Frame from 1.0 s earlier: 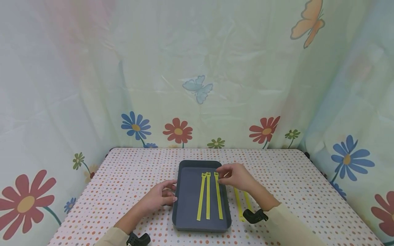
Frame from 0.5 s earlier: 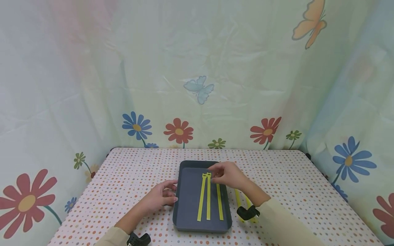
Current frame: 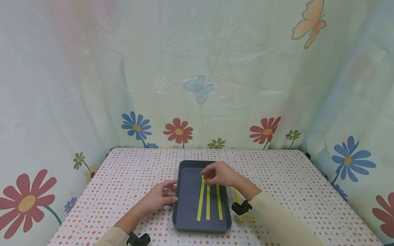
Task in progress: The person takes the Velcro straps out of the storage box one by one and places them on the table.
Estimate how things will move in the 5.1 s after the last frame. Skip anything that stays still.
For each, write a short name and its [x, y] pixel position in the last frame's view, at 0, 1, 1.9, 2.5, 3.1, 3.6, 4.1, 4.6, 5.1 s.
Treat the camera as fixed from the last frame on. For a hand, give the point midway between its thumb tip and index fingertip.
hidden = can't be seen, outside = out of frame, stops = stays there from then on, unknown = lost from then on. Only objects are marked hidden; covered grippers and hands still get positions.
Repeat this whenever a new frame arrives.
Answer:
yellow Velcro strap: [201, 196] [201, 196] [195, 194] [192, 193] [193, 192] [198, 190] [202, 189] [207, 188] [209, 186]
right hand: [212, 180] [208, 192] [203, 192] [201, 192] [201, 193] [206, 191] [211, 189] [215, 188] [218, 187]

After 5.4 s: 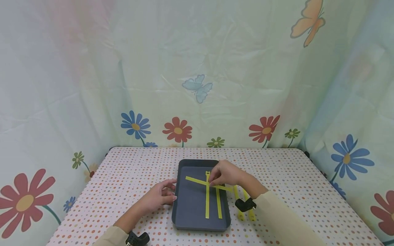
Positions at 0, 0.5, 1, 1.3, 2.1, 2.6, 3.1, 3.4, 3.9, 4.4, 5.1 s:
yellow Velcro strap: [209, 184] [213, 180] [215, 178] [217, 178] [223, 175] [227, 178] [232, 180] [234, 181] [242, 185] [249, 188] [255, 192]
right hand: [218, 185] [220, 181] [223, 176] [224, 176] [231, 173] [235, 172] [241, 174] [243, 176] [250, 179] [257, 182] [262, 186]

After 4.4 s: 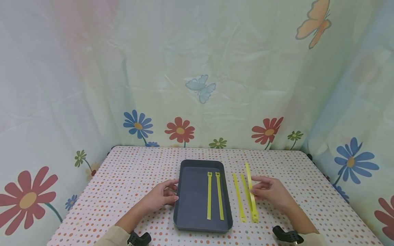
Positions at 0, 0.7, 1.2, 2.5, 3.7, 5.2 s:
yellow Velcro strap: [251, 190] [257, 194] stops
right hand: [259, 184] [264, 188] [265, 190] [265, 192] [239, 179] [216, 183]

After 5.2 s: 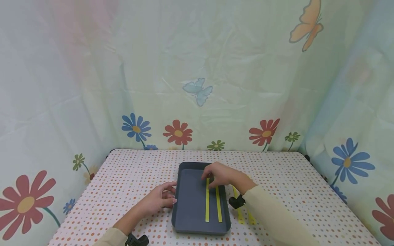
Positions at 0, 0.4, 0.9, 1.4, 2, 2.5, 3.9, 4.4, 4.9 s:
yellow Velcro strap: [207, 197] [207, 197] [207, 197] [205, 196] [201, 193] [200, 191] [201, 188] [204, 190] [206, 190]

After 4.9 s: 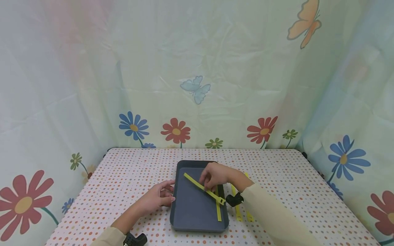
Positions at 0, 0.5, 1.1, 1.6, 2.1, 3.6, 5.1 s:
yellow Velcro strap: [204, 189] [204, 184] [204, 181] [207, 180] [214, 181] [239, 184] [260, 192]
right hand: [212, 186] [210, 182] [211, 179] [215, 177] [221, 176] [247, 179] [268, 188]

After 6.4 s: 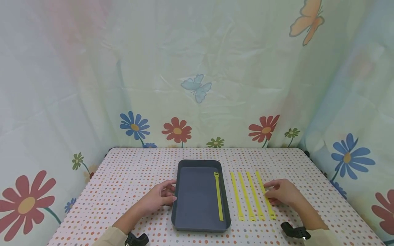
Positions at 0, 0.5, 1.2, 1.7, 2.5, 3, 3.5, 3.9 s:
right hand: [273, 192] [274, 191] [267, 184] [252, 180] [232, 182] [222, 185] [222, 190] [225, 192]

